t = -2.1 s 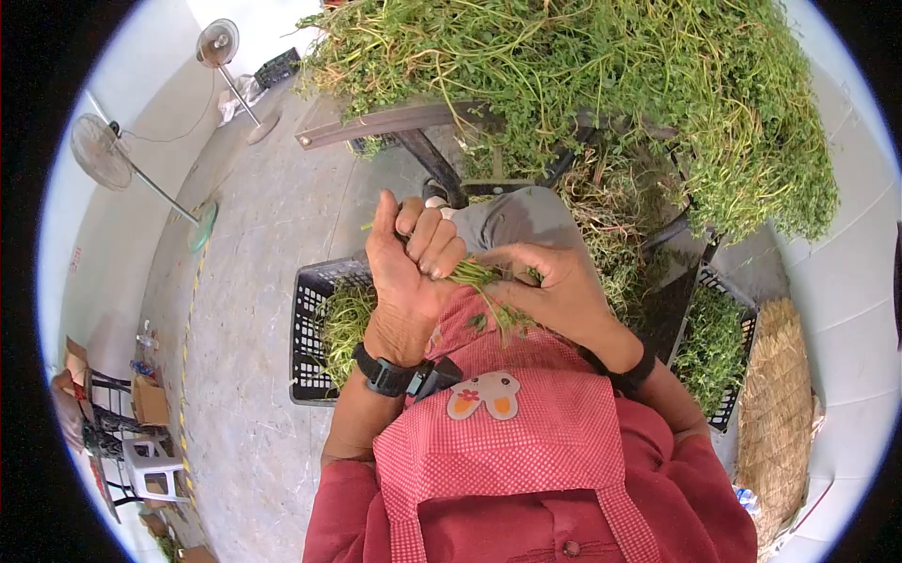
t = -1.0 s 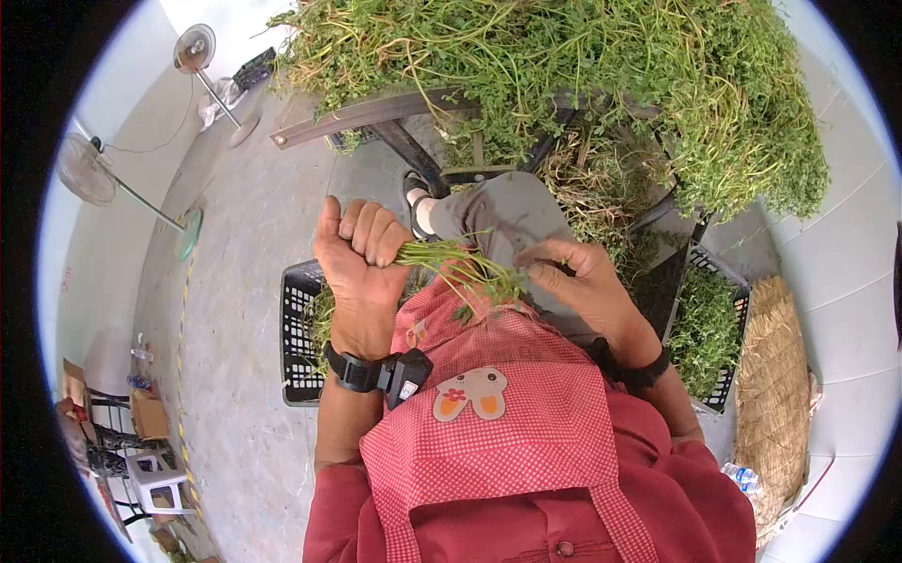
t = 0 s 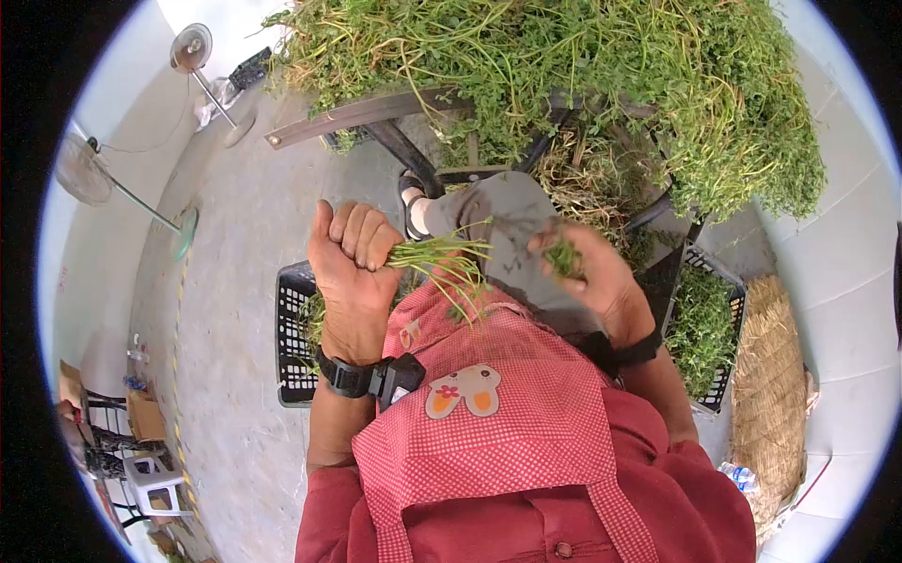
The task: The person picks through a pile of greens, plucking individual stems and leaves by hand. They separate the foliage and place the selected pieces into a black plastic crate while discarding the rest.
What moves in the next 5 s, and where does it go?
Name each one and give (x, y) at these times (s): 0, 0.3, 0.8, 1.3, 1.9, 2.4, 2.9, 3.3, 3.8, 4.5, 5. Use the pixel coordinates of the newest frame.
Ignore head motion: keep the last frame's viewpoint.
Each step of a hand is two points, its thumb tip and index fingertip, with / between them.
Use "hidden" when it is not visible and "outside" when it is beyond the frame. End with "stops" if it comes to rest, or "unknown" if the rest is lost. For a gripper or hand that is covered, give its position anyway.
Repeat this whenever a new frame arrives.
bunch of green stems: (411, 253) (408, 253) (416, 257) (421, 261) (448, 269) (436, 247) (444, 244) (471, 238) (471, 243) (406, 255) (393, 273)
handful of green leaves: (562, 258) (537, 263) (514, 277) (554, 263) hidden hidden hidden hidden hidden hidden hidden
left hand: (322, 196)/(334, 240) (322, 195)/(333, 241) (329, 202)/(340, 244) (348, 202)/(364, 239) (364, 200)/(376, 246) (374, 193)/(405, 206) (395, 203)/(425, 208) (425, 203)/(454, 206) (427, 213)/(457, 213) (358, 212)/(369, 214) (357, 205)/(367, 235)
right hand: (563, 228)/(551, 226) (517, 268)/(502, 264) (489, 287)/(488, 283) (551, 268)/(534, 265) (511, 272)/(504, 275) (707, 232)/(722, 214) (469, 273)/(463, 222) (500, 244)/(492, 252) (492, 257)/(495, 225) (460, 277)/(457, 270) (486, 200)/(480, 210)

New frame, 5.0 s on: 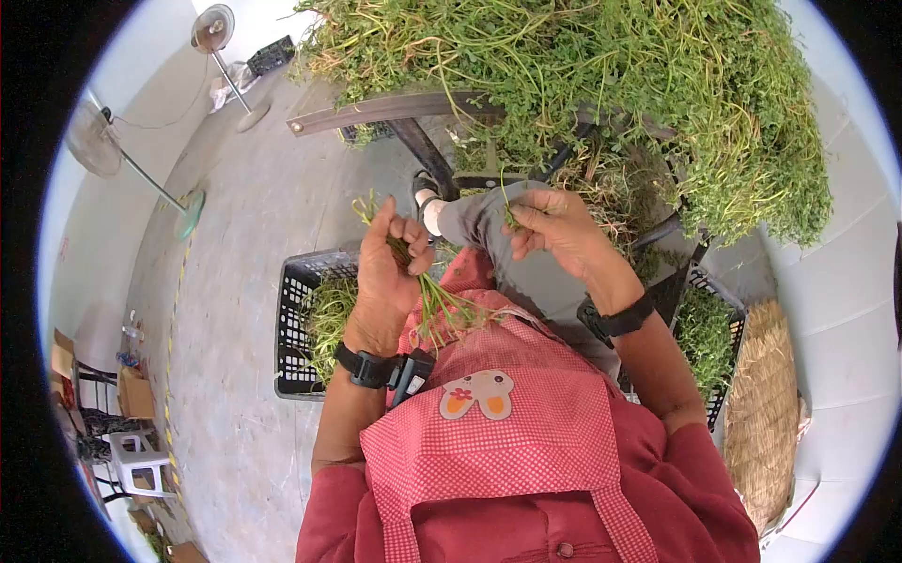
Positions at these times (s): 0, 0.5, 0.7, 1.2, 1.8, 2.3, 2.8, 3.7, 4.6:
bunch of green stems: (416, 272) (437, 274) (437, 274) (460, 264) (482, 280) (479, 286) (466, 264) (460, 245) (441, 238)
left hand: (384, 200)/(392, 231) (425, 204)/(444, 208) (433, 211)/(454, 203) (457, 226)/(475, 204) (489, 261)/(505, 238) (486, 256)/(510, 218) (468, 225)/(487, 206) (444, 209)/(452, 188) (409, 198)/(425, 192)
right hand: (513, 207)/(506, 216) (508, 229)/(505, 234) (517, 218)/(517, 225) (515, 213)/(511, 213) (484, 237)/(486, 232) (528, 199)/(520, 203) (566, 176)/(555, 181) (510, 283)/(505, 255) (622, 237)/(621, 233)

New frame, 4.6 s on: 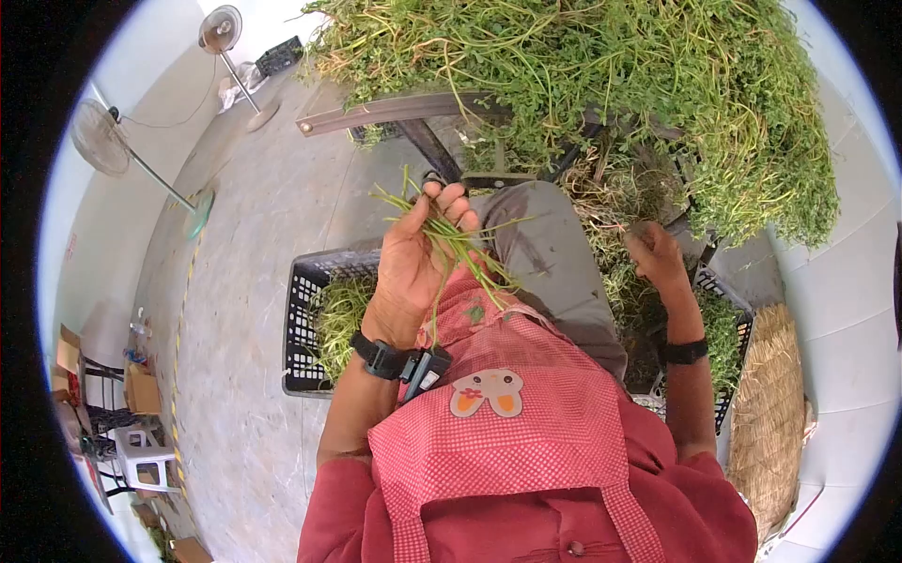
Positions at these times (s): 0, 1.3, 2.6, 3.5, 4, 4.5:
bunch of green stems: (448, 236) (467, 245) (473, 257) (480, 252) (403, 247) (301, 287)
left hand: (417, 197)/(432, 191) (432, 200)/(452, 208) (464, 205)/(490, 201) (511, 231)/(515, 210) (378, 204)/(397, 210) (300, 286)/(297, 264)
right hand: (629, 237)/(628, 233) (515, 305)/(519, 310) (561, 210)/(549, 218) (567, 201)/(550, 199) (580, 235)/(571, 244) (617, 204)/(610, 209)

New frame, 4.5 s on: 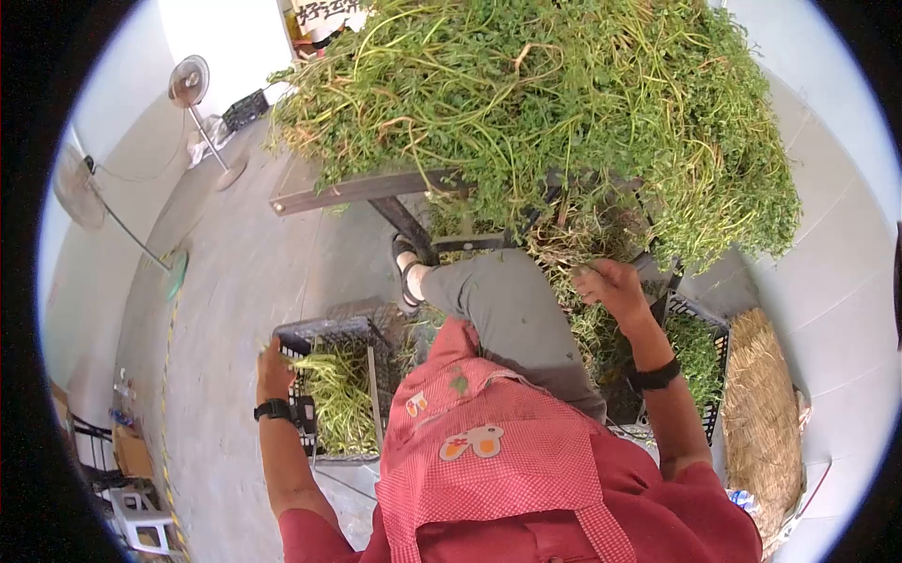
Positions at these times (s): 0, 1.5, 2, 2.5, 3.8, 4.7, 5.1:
long leafy green stem: hidden hidden hidden (587, 188) (581, 289) (513, 314) (511, 315)
left hand: (287, 362)/(283, 341) (429, 261)/(438, 264) (450, 267)/(460, 273) (467, 260)/(475, 263) (557, 291)/(563, 282) (490, 289)/(510, 297) (494, 294)/(516, 303)
right hand: (584, 268)/(577, 271) (620, 147)/(612, 154) (546, 156)/(551, 147) (624, 213)/(636, 210) (619, 303)/(614, 289) (547, 327)/(539, 336) (560, 328)/(558, 345)

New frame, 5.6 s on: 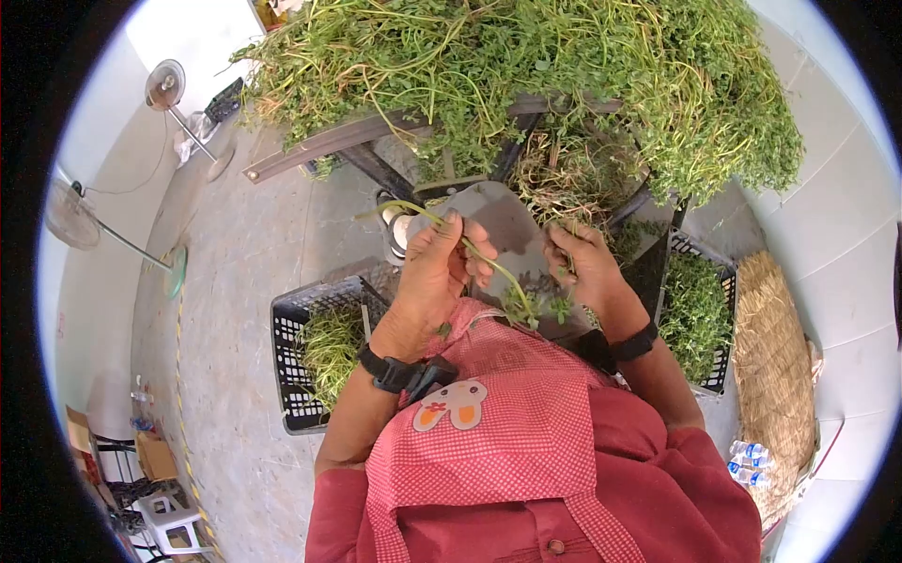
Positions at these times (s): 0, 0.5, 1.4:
left hand: (450, 216)/(477, 231) (430, 210)/(456, 217) (489, 233)/(514, 251)
right hand: (551, 229)/(543, 242) (533, 271)/(525, 282) (554, 209)/(539, 206)

